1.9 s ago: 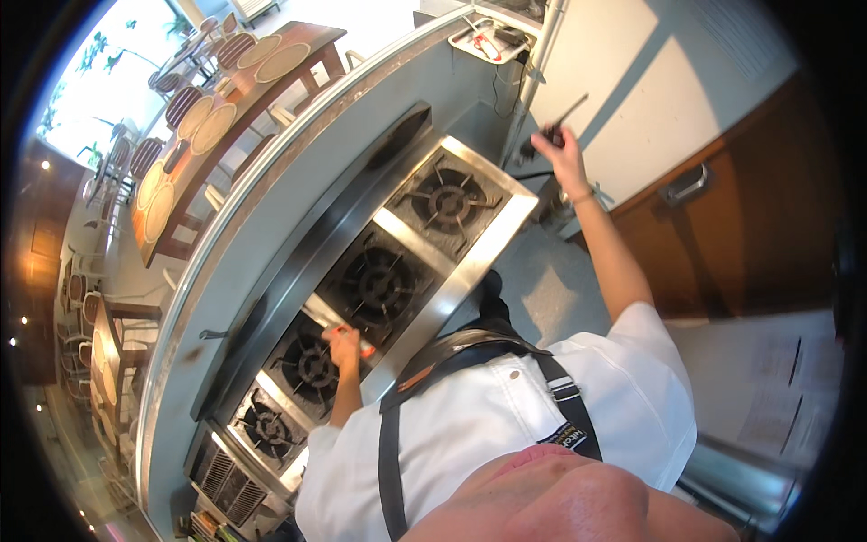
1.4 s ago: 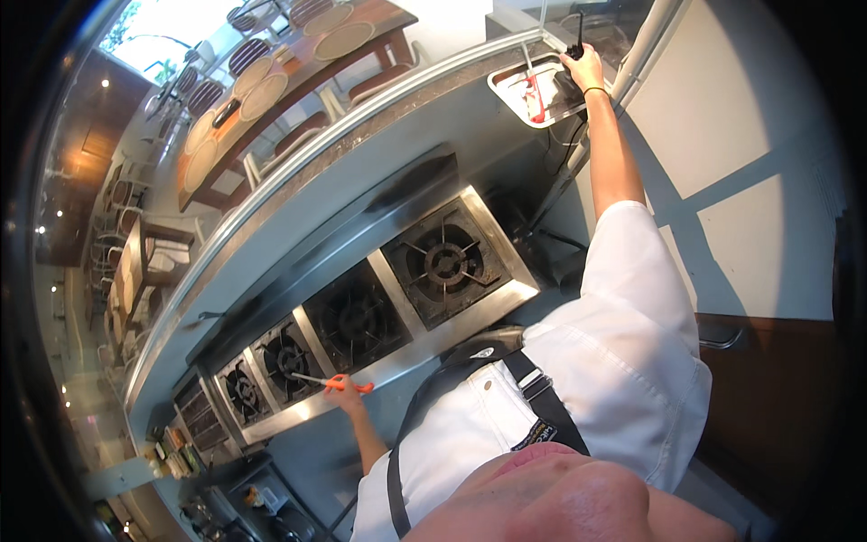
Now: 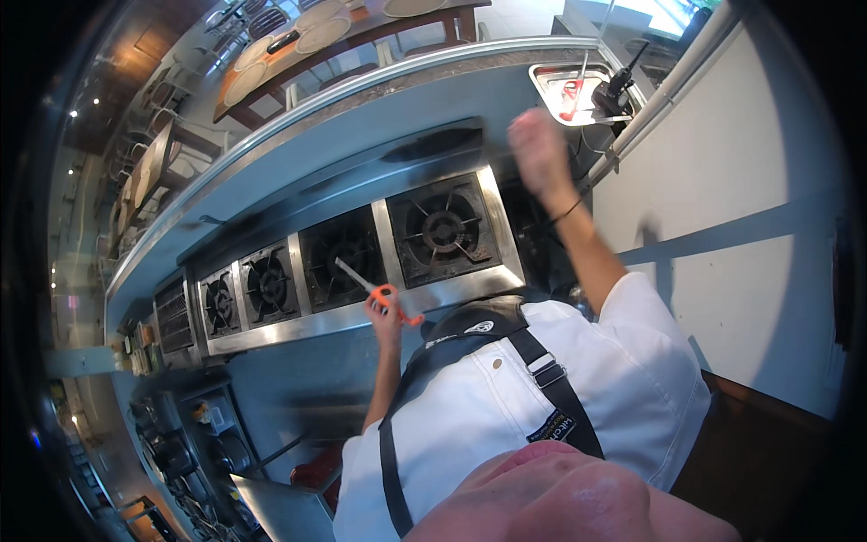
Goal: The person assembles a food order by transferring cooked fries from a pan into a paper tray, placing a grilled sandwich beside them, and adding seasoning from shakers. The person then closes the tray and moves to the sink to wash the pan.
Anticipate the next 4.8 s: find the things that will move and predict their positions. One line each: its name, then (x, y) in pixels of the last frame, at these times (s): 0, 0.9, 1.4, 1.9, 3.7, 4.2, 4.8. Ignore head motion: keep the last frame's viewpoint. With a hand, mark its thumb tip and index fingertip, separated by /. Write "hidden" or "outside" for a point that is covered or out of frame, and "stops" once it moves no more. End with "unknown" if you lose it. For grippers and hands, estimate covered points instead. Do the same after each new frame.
orange-handled scissors: (378, 293) (566, 76) (502, 125) hidden hidden hidden hidden
left hand: (394, 294)/(377, 294) (383, 323)/(376, 312) (332, 387)/(331, 380) (223, 428)/(224, 420) unknown
right hand: (517, 132)/(520, 122) (554, 94)/(569, 90) (338, 385)/(330, 378) (295, 373)/(300, 373) (115, 482)/(117, 491) (144, 528)/(146, 536) outside

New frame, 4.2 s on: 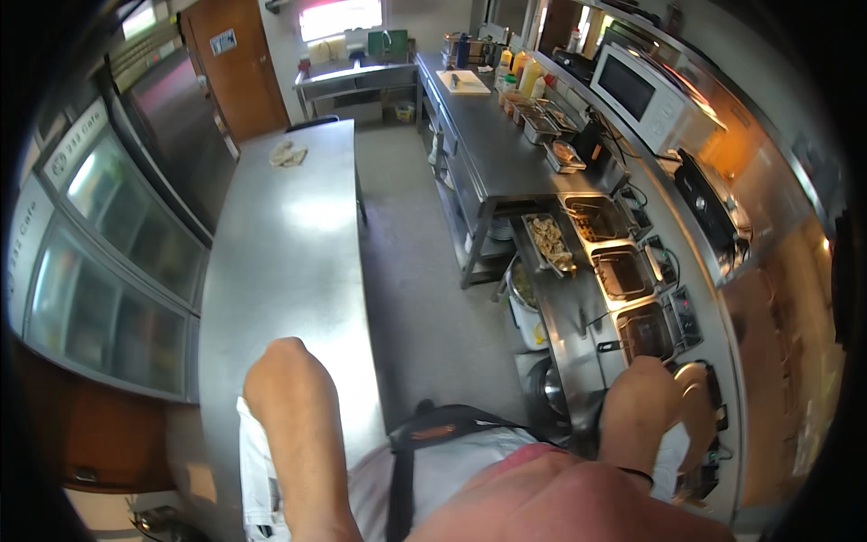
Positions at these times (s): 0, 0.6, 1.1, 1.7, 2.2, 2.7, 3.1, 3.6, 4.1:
right hand: outside (565, 122)/(543, 85) (451, 16)/(441, 7) (423, 115)/(422, 119) (395, 84)/(397, 88) (407, 94)/(407, 98) (387, 66)/(389, 70) (401, 59)/(401, 59) (395, 57)/(395, 53)

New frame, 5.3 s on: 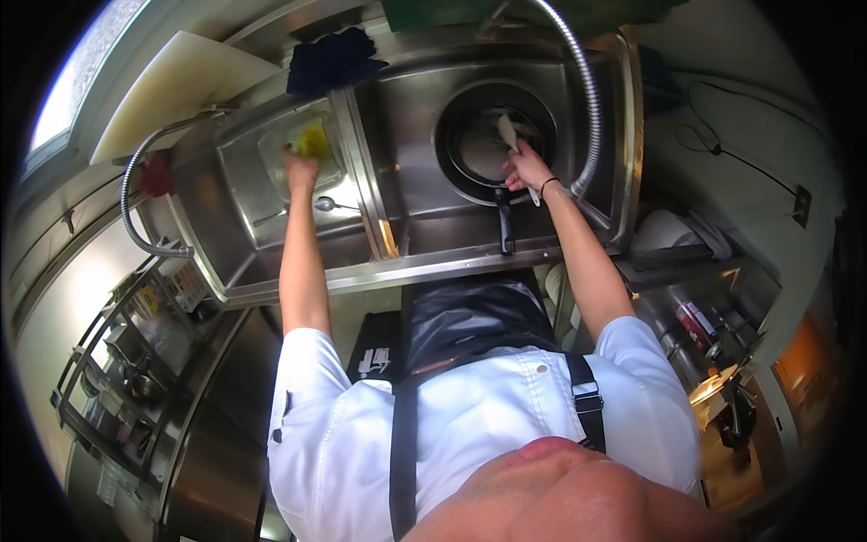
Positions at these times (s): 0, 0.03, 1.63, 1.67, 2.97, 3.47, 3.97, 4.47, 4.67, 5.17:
flexible metal faucet hose: (588, 81) (588, 81) (588, 81) (588, 81) (588, 81) (590, 187) (613, 165) (624, 178) (599, 159) (608, 141)
yellow sponge: (294, 150) (295, 148) (515, 152) (516, 151) (483, 146) (568, 153) (560, 146) (558, 146) (511, 144) (286, 134)
white spatula: (516, 152) (515, 156) (530, 119) (533, 119) (483, 168) (516, 175) (553, 184) (552, 179) (505, 193) (300, 144)
black frying pan: (494, 144) (494, 144) (494, 144) (494, 144) (494, 144) (494, 144) (494, 144) (494, 144) (500, 123) (493, 128)
left hand: (310, 152)/(299, 152) (305, 152)/(295, 152) (523, 149)/(513, 142) (526, 150)/(516, 148) (502, 154)/(489, 143) (570, 161)/(567, 159) (577, 170)/(565, 152) (574, 150)/(562, 164) (530, 148)/(519, 151) (297, 133)/(274, 122)
right hand: (508, 149)/(507, 147) (510, 151)/(508, 149) (519, 107)/(510, 112) (528, 106)/(518, 109) (544, 147)/(534, 163) (566, 210)/(559, 203) (538, 221)/(568, 194) (578, 198)/(607, 194) (543, 185)/(565, 168) (517, 175)/(531, 200)

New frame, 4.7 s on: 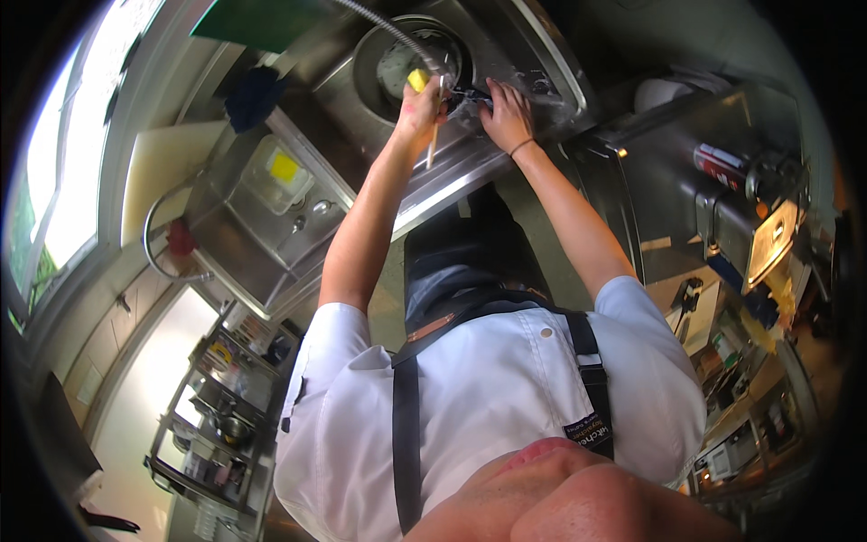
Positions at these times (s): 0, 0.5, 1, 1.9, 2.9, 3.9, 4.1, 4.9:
flexible metal faucet hose: (392, 30) (369, 13) stops
yellow sponge: (417, 80) (259, 168) (424, 86) (456, 60) (392, 74) (436, 74) (455, 80) (370, 61)
white spatula: (436, 122) (272, 169) (284, 192) stops
black frying pan: (410, 72) (407, 78) (418, 81) (413, 62) (428, 96) (407, 89) (410, 71) (410, 75)
left hand: (434, 73)/(430, 82) (266, 164)/(246, 164) (424, 96)/(415, 77) (451, 58)/(447, 56) (405, 78)/(401, 64) (430, 53)/(430, 57) (456, 79)/(449, 82) (386, 51)/(382, 53)
right hand: (484, 102)/(495, 76) (453, 105)/(482, 121) (461, 141)/(477, 140) (472, 129)/(486, 121) (485, 155)/(499, 145) (474, 153)/(485, 137) (482, 142)/(489, 125) (515, 135)/(515, 126)

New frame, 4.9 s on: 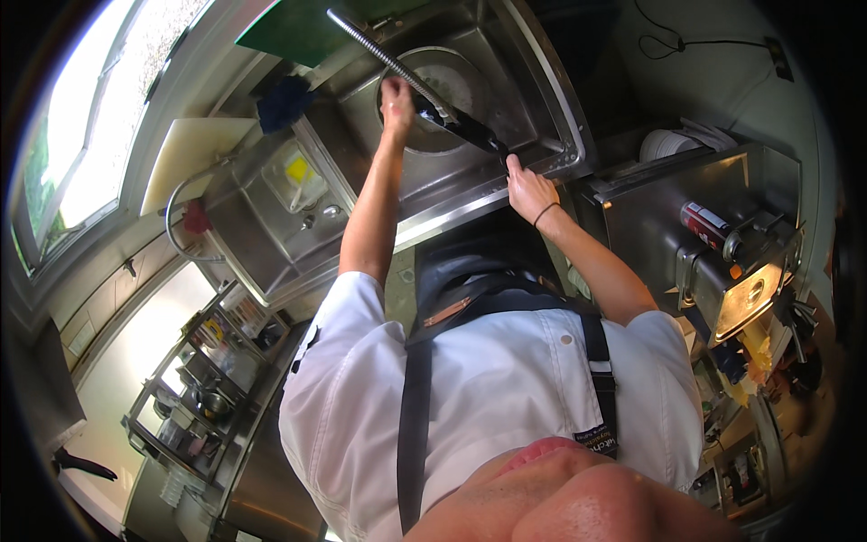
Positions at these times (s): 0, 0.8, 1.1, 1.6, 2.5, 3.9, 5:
yellow sponge: (394, 85) (458, 137) (461, 135) (466, 131) (461, 125) (395, 94) hidden
black frying pan: (427, 108) (452, 97) (425, 124) (446, 97) (447, 101) (450, 93) (434, 124)
left hand: (410, 79)/(406, 79) (457, 136)/(450, 137) (453, 94)/(448, 91) (460, 141)/(459, 129) (451, 132)/(452, 126) (405, 92)/(393, 96) (466, 148)/(468, 122)
right hand: (513, 175)/(515, 167) (491, 172)/(499, 164) (471, 195)/(479, 191) (491, 178)/(498, 176) (493, 169)/(502, 168) (480, 151)/(489, 148) (490, 189)/(487, 185)

